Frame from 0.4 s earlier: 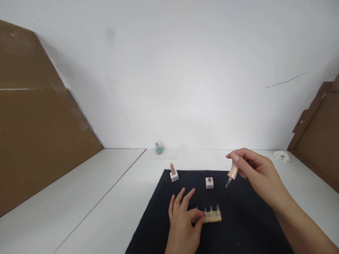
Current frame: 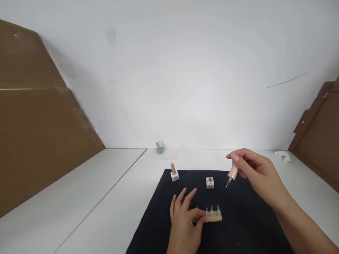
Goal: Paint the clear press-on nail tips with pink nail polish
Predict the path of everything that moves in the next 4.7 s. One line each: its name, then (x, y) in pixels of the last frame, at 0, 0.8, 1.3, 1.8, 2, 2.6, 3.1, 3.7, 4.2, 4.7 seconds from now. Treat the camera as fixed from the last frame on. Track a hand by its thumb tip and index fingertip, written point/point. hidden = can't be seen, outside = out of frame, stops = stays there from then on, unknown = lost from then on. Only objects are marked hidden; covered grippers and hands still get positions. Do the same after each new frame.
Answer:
pink nail polish brush cap: (233, 172) (233, 174) (231, 175) (230, 178) (231, 179) (228, 179) (216, 172) (214, 173) stops
left hand: (194, 213)/(203, 218) (194, 219)/(202, 214) (184, 219)/(187, 210) (188, 216)/(197, 216) (188, 216)/(195, 215) (189, 216)/(198, 218) (188, 219)/(197, 220) stops
right hand: (231, 154)/(228, 164) (231, 155)/(228, 167) (228, 156)/(228, 169) (226, 159)/(227, 174) (227, 159)/(227, 174) (224, 162)/(224, 172) (214, 168)/(215, 168) (213, 172)/(210, 172) (213, 170)/(211, 168) (213, 172)/(209, 169)

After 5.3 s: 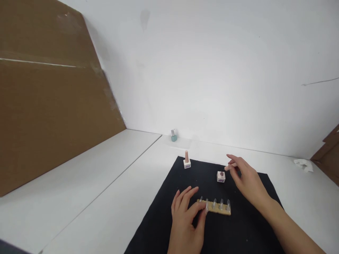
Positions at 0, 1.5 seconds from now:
right hand: (232, 166)/(227, 157) (222, 167)/(222, 158)

